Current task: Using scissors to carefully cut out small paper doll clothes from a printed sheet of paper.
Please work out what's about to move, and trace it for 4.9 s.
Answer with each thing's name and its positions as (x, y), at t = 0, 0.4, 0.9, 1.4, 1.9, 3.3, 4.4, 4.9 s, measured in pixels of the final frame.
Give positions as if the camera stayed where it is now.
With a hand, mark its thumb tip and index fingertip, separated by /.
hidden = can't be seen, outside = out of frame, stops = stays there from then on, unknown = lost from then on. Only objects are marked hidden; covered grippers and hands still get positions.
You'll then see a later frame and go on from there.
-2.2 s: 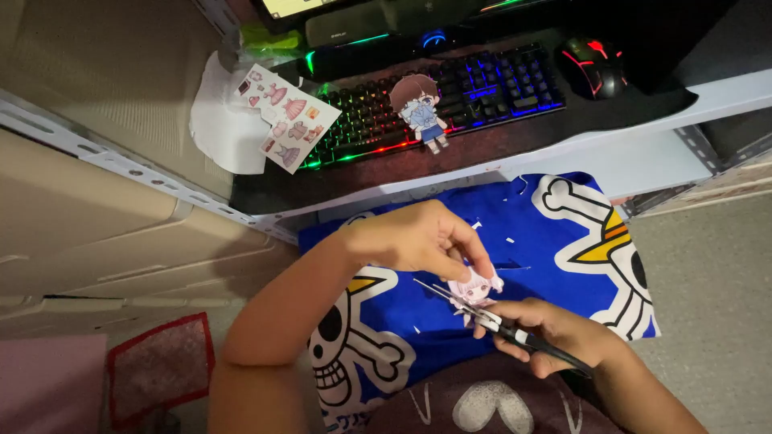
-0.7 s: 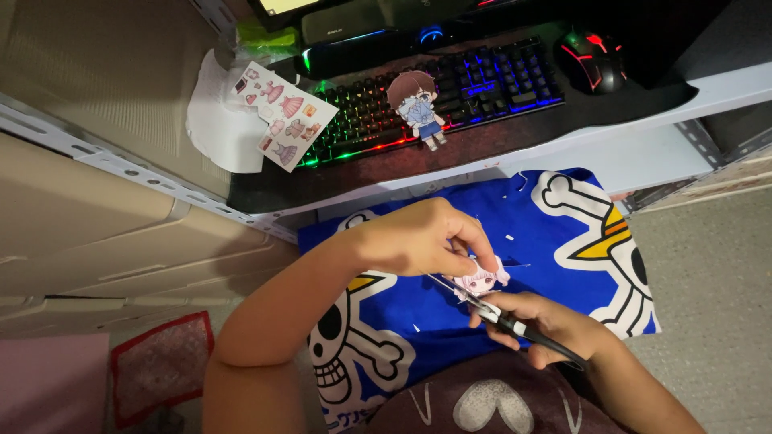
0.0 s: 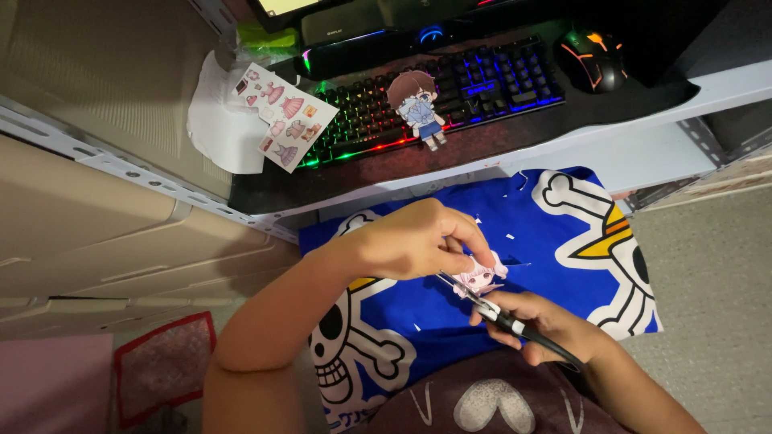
black and white scissors: (496, 315) (497, 313) (498, 307) (500, 303) stops
pink-haired girl paper doll: (479, 282) (482, 278) (484, 269) (489, 265) (492, 255) stops
left hand: (472, 267)/(488, 274) (471, 261)/(488, 270) (471, 257)/(490, 253) (458, 251)/(489, 250) (461, 251)/(479, 243) (461, 264)/(416, 205) (461, 264)/(414, 216) (467, 270)/(413, 213)
right hand: (536, 356)/(472, 328) (534, 354)/(472, 326) (533, 349)/(471, 320) (532, 344)/(474, 317) stops

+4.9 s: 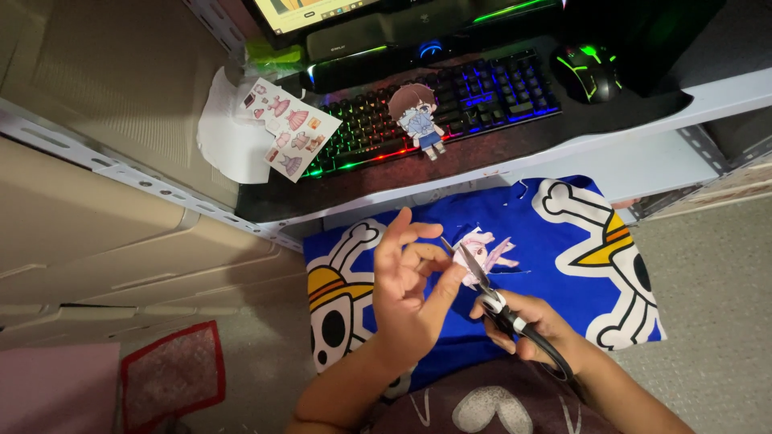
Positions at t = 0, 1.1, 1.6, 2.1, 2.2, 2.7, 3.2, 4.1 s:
pink-haired girl paper doll: (484, 258) (489, 261) (490, 264) (494, 267) stops
left hand: (461, 273)/(408, 217) (460, 270)/(389, 207) (463, 271)/(392, 201) (465, 271)/(388, 198) (465, 271)/(388, 198) (462, 273)/(387, 199) (464, 275)/(392, 202) (468, 279)/(402, 207)
right hand: (525, 348)/(471, 319) (525, 352)/(474, 319) (527, 357)/(471, 319) (526, 355)/(475, 321) (527, 357)/(473, 320) (525, 358)/(472, 321) (539, 363)/(463, 322) (533, 361)/(467, 317)

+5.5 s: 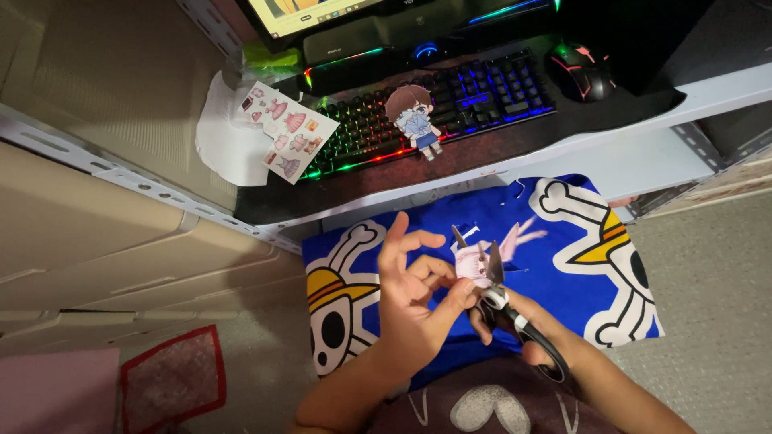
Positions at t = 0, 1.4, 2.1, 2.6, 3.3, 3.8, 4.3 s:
pink-haired girl paper doll: (490, 256) (476, 247) (470, 247) stops
left hand: (468, 285)/(403, 221) (464, 275)/(445, 239) (465, 276)/(444, 244) (469, 280)/(451, 249) (468, 283)/(457, 270) stops

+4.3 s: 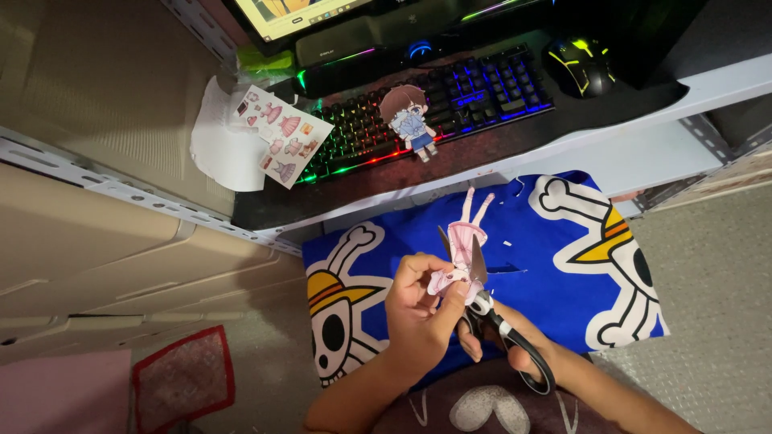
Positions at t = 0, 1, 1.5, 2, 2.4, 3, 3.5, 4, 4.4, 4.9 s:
right hand: (523, 355)/(448, 316) (515, 354)/(448, 318) (514, 354)/(446, 307) (511, 355)/(447, 304) (511, 355)/(449, 312) (515, 358)/(448, 296) (516, 357)/(455, 314) stops

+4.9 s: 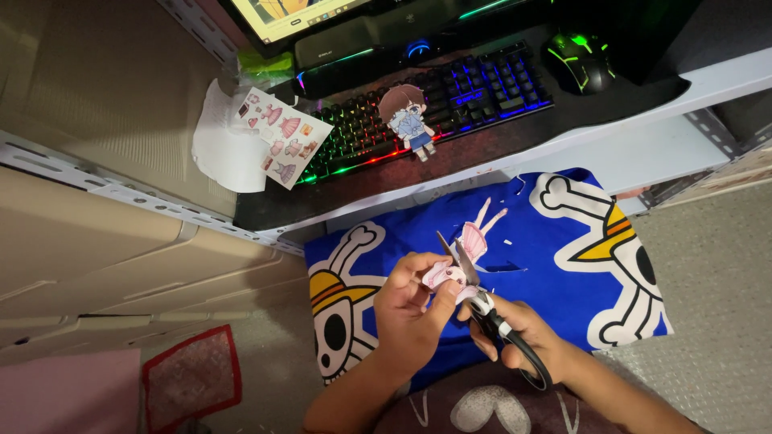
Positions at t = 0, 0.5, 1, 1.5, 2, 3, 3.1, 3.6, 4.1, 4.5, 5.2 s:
black and white scissors: (484, 306) (483, 304) (482, 302) (483, 302) (484, 303) (541, 293) (575, 263) (513, 229) (520, 223) (522, 225) (546, 219)
pink-haired girl paper doll: (467, 257) (469, 256) (471, 257) (469, 257) (470, 257) (452, 241) (460, 248) (478, 260) (482, 258) (481, 259) (488, 268)
left hand: (454, 285)/(444, 262) (452, 284)/(441, 262) (457, 287)/(448, 266) (460, 286)/(451, 265) (460, 286)/(451, 266) (428, 257)/(434, 241) (438, 262)/(442, 240) (452, 245)/(466, 225) (468, 261)/(469, 234) (469, 257)/(467, 229) (475, 267)/(474, 229)
right hand: (512, 357)/(457, 319) (514, 358)/(456, 313) (514, 358)/(448, 287) (514, 357)/(449, 297) (513, 358)/(452, 303) (544, 333)/(522, 291) (588, 287)/(560, 254) (480, 277)/(489, 230) (477, 272)/(494, 232) (478, 268)/(497, 231) (490, 260)/(516, 226)

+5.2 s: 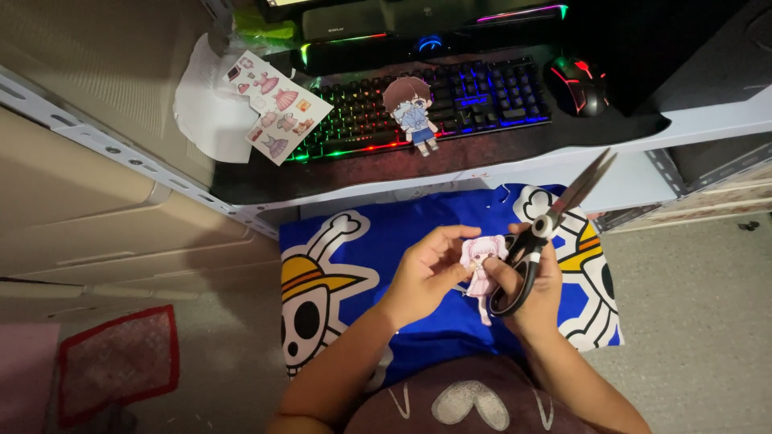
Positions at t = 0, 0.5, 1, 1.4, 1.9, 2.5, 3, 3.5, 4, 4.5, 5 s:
black and white scissors: (542, 229) (552, 225) (552, 229) (548, 234) (548, 236) (540, 233) (585, 211) (546, 222) (496, 264) (482, 300) (479, 300)
pink-haired girl paper doll: (482, 270) (490, 260) (468, 259) (474, 258) (472, 261) (476, 274) (460, 246) (484, 268) (466, 269) stops
left hand: (471, 268)/(475, 230) (455, 271)/(457, 270) (459, 257)/(457, 254) (451, 251)/(457, 253) (457, 246)/(465, 249) (439, 242)/(456, 223) (456, 241)/(450, 223) (487, 281)/(480, 253) (452, 256)/(441, 262) (454, 261)/(438, 264) (451, 263)/(436, 268)
right hand: (483, 263)/(512, 232) (491, 250)/(524, 225) (494, 256)/(518, 223) (485, 264)/(515, 230) (485, 268)/(514, 235) (487, 280)/(507, 237) (532, 259)/(543, 215) (489, 264)/(514, 223) (471, 301)/(474, 257) (468, 343)/(449, 306) (462, 338)/(453, 319)

